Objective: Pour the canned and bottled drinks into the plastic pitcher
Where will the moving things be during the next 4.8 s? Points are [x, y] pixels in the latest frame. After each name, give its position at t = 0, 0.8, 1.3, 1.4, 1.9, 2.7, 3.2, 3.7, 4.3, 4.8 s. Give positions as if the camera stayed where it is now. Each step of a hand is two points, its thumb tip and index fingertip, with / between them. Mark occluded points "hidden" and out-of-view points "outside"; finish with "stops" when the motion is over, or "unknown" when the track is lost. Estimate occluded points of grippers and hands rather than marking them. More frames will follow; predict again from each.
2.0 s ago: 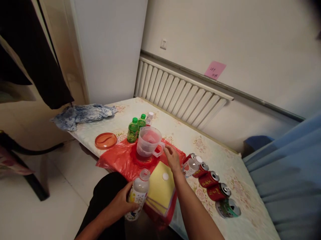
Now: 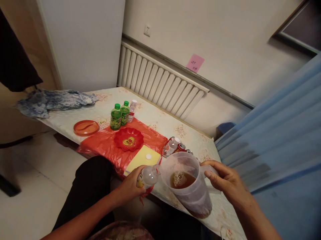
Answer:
clear plastic pitcher: [188, 185] [190, 187] [188, 186] [188, 186] [188, 186] [186, 185] [184, 184] [182, 183] [171, 175] [146, 131]
clear bottle with yellow and white label: [148, 177] [149, 181] [149, 181] [149, 181] [148, 182] [148, 182] [147, 183] [146, 183] [142, 179] [132, 175]
left hand: [144, 189]/[148, 168] [144, 191]/[149, 170] [144, 192]/[148, 171] [144, 192]/[148, 171] [144, 192]/[148, 172] [143, 192]/[147, 173] [143, 192]/[146, 173] [143, 192]/[146, 173] [139, 189]/[141, 169] [128, 186]/[133, 167]
right hand: [204, 171]/[200, 168] [202, 174]/[198, 172] [199, 174]/[196, 171] [198, 174]/[195, 171] [197, 173]/[195, 171] [195, 173]/[193, 171] [193, 172]/[191, 171] [191, 171]/[189, 171] [187, 165]/[188, 163] [167, 126]/[169, 130]

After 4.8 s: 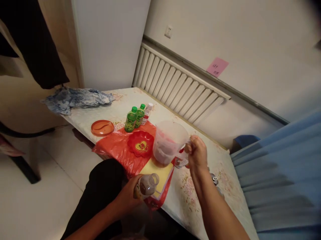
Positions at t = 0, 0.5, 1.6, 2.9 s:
clear plastic pitcher: [168, 143] [147, 133] stops
clear bottle with yellow and white label: [145, 187] [140, 181] [153, 186] [167, 183]
left hand: [141, 199]/[147, 178] [136, 193]/[143, 173] [150, 200]/[154, 178] [168, 196]/[168, 174]
right hand: [191, 139]/[192, 143] [164, 134]/[163, 136] [170, 177]/[166, 169] [168, 197]/[171, 177]

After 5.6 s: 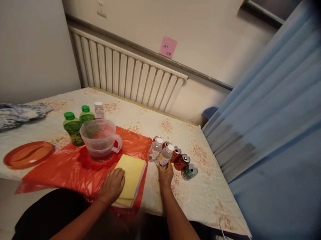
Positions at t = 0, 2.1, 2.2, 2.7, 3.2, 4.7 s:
left hand: [123, 176]/[125, 175] [124, 176]/[125, 175] [123, 176]/[125, 175] [123, 176]/[125, 175] [123, 176]/[125, 175] [80, 137]/[71, 135]

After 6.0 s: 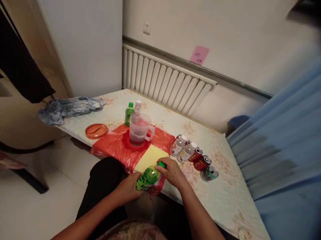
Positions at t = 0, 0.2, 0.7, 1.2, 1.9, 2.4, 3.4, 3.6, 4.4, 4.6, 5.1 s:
clear plastic pitcher: [139, 129] [139, 129] [139, 129] [138, 129] [162, 138] [187, 168] [200, 184] [200, 184] [203, 184] stops
green tea bottle: [147, 178] [144, 177] [129, 168] [127, 167] [131, 173] [149, 172] [156, 179] stops
green bottle cap: [161, 165] [161, 159] [156, 154] stops
left hand: [144, 189]/[146, 180] [141, 188]/[144, 178] [129, 179]/[134, 165] [127, 180]/[134, 165] [133, 185]/[138, 169] [146, 185]/[151, 168] [151, 190]/[156, 174] [153, 190]/[156, 176] stops
right hand: [156, 166]/[155, 165] [158, 161]/[155, 157] [154, 157]/[154, 153] [148, 127]/[148, 133] [177, 129]/[181, 139] [205, 158]/[210, 168] [214, 172]/[224, 182] [214, 172]/[225, 182] [213, 172]/[225, 182] [212, 172]/[223, 182] [211, 173]/[221, 183]

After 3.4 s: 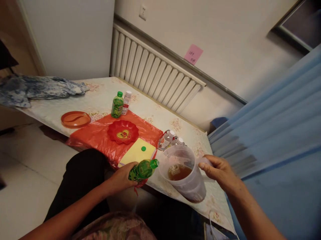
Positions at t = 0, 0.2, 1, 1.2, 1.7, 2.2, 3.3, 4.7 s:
right hand: [198, 163]/[205, 172] [198, 163]/[206, 172] [197, 163]/[206, 172] [196, 163]/[205, 172] [195, 163]/[202, 172] [194, 163]/[202, 172] [192, 165]/[201, 172] [190, 164]/[199, 172]

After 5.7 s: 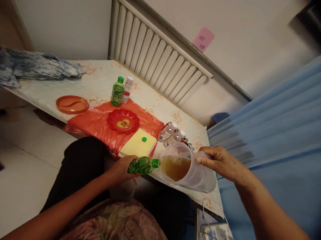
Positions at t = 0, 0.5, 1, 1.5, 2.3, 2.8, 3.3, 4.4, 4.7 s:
clear plastic pitcher: [189, 168] [188, 168] [187, 167] [180, 166] [139, 109] [126, 108] stops
green tea bottle: [142, 165] [142, 166] [142, 165] [139, 165] [125, 160] [120, 157] [122, 158] [137, 161] [139, 161]
green bottle cap: [144, 139] [144, 139] [144, 139] [144, 139] [144, 139] [143, 139] [142, 138] [155, 150] [157, 150]
left hand: [138, 173]/[139, 161] [138, 174]/[139, 162] [139, 174]/[139, 162] [139, 174]/[138, 161] [125, 170]/[129, 157] [118, 168]/[124, 152] [120, 168]/[126, 152] [132, 174]/[138, 160] [135, 173]/[140, 160]
right hand: [195, 160]/[203, 166] [194, 159]/[203, 166] [193, 159]/[201, 166] [193, 158]/[198, 166] [157, 105]/[158, 111] [138, 110]/[137, 114] [142, 140]/[142, 135] [152, 153]/[147, 149] [154, 152]/[150, 148]

